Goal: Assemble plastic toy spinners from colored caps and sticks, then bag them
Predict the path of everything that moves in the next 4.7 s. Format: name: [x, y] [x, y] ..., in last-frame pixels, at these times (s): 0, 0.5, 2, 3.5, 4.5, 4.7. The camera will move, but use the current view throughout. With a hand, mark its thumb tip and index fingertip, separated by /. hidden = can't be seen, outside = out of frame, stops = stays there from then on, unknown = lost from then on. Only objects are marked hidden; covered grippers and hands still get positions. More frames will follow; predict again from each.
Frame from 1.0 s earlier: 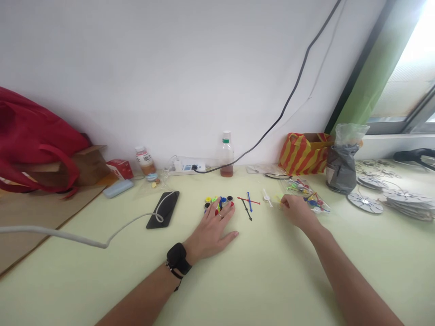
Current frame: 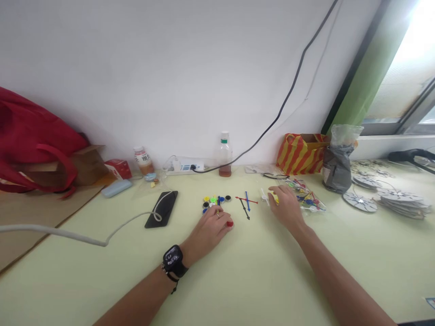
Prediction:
red plastic stick: [247, 200] [247, 200] [244, 199] [251, 193] [232, 217] [233, 219]
left hand: [232, 226]/[234, 228] [233, 225]/[234, 224] [232, 228]/[240, 230] [233, 224]/[238, 217] stops
right hand: [271, 197]/[268, 193] [256, 208]/[251, 211] [247, 212]/[241, 206] [253, 201]/[248, 195] [237, 219]/[232, 211] [237, 219]/[232, 210]

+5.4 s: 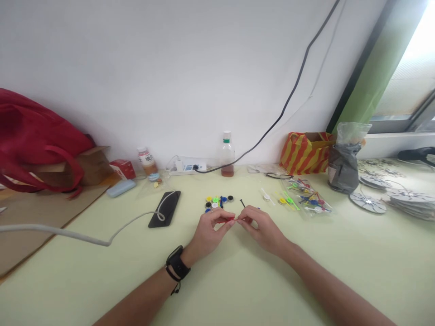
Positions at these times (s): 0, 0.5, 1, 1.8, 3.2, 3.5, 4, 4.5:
red round cap: [230, 219] [231, 218] [230, 213] [231, 213] [232, 216] [231, 213] [233, 217] [262, 196]
red plastic stick: [235, 220] [234, 218] [233, 214] [234, 214] [234, 216] [233, 213] [235, 218] [263, 192]
left hand: [234, 222]/[236, 218] [231, 216]/[235, 216] [229, 214]/[230, 210] [231, 215]/[232, 210] [231, 216]/[232, 213] [231, 214]/[230, 211] [234, 218]/[233, 214] [240, 233]/[245, 225]
right hand: [241, 221]/[240, 225] [241, 218]/[238, 219] [243, 216]/[243, 193] [240, 225]/[233, 202] [241, 223]/[240, 198] [245, 210]/[251, 231] [237, 220]/[234, 218] [263, 201]/[263, 201]

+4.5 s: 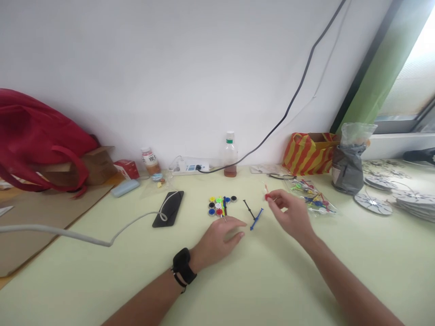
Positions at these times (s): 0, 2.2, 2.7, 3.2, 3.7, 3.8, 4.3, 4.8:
red round cap: [267, 197] [280, 205] stops
red plastic stick: [268, 193] [282, 205] stops
blue plastic stick: [257, 219] [255, 225] [264, 229] [234, 198] [224, 200] [224, 200] [225, 203] [239, 218]
blue round cap: [228, 200] [228, 200] [228, 200] [228, 200] [228, 200] [228, 200] [227, 200] [244, 218]
left hand: [245, 234]/[250, 226] [247, 242]/[253, 245] [247, 240]/[253, 242] [227, 212]/[232, 211] [216, 208]/[220, 207] [216, 209]/[220, 208] [218, 211]/[222, 211] [225, 224]/[232, 221]

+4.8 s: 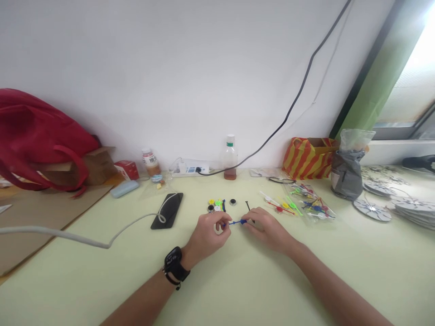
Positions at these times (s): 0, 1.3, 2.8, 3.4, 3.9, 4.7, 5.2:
blue plastic stick: [239, 222] [246, 230] [248, 217] [238, 217] [239, 215] [239, 215] [256, 207]
blue round cap: [243, 222] [244, 234] [238, 222] [236, 216] [236, 218] [236, 216] [257, 211]
left hand: [225, 227]/[232, 224] [239, 231]/[235, 229] [238, 221]/[240, 213] [236, 219]/[235, 213] [235, 218]/[236, 213] [234, 217]/[235, 213] [228, 215]/[229, 212]
right hand: [247, 225]/[242, 223] [254, 234]/[252, 233] [246, 226]/[238, 213] [248, 217]/[255, 231] [244, 221]/[242, 217] [241, 227]/[236, 216] [259, 213]/[258, 215]

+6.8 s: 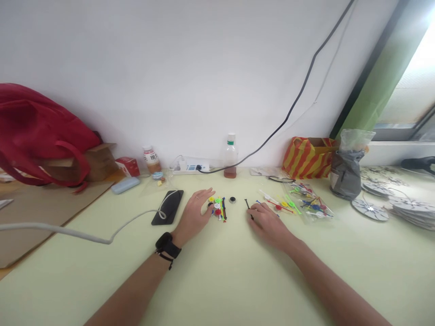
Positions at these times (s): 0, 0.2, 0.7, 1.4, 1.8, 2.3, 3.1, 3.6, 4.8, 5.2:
black plastic stick: [249, 209] [243, 208] [241, 209] [240, 195] [239, 196] [237, 208] [237, 193] [229, 195] [231, 205] [231, 207]
black round cap: [232, 199] [232, 199] [232, 199] [232, 199] [232, 199] [236, 219] [229, 215] [231, 212] [231, 217] [232, 219]
left hand: [211, 204]/[217, 192] [224, 213]/[230, 213] [243, 236]/[241, 242] [240, 234]/[242, 239] [237, 233]/[242, 234] [233, 229]/[239, 216] [232, 221]/[232, 214] [237, 225]/[234, 209] [234, 223]/[232, 217] [233, 224]/[231, 222]
right hand: [252, 220]/[248, 219] [251, 221]/[246, 217] [251, 215]/[245, 219] [245, 203]/[237, 200] [245, 204]/[235, 201] [251, 220]/[247, 221] [244, 212]/[242, 212] [244, 210]/[244, 212] [242, 214]/[243, 215] [241, 215]/[243, 216]

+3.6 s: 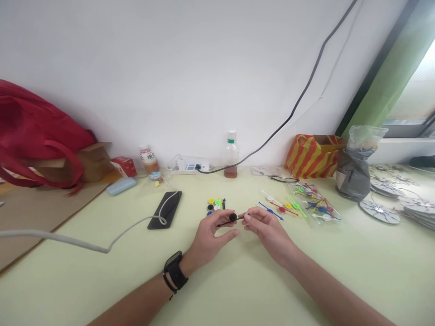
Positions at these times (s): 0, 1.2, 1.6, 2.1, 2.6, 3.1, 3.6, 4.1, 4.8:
black plastic stick: [232, 221] [231, 227] [231, 229] [241, 229] [239, 223] stops
black round cap: [232, 217] [232, 223] [233, 225] [239, 227] [236, 222] stops
left hand: [239, 232]/[235, 214] [235, 229]/[233, 223] [234, 231]/[232, 228] [238, 232]/[239, 222] [235, 227]/[234, 220] [236, 229]/[235, 223] [235, 227]/[234, 220] [236, 229]/[235, 222] [233, 225]/[233, 220]
right hand: [247, 216]/[247, 218] [245, 220]/[246, 220] [243, 221]/[245, 222] [247, 214]/[246, 207] [247, 222]/[246, 240] [240, 225]/[241, 231] [246, 224]/[240, 216] [240, 227]/[241, 226] [247, 224]/[257, 243]

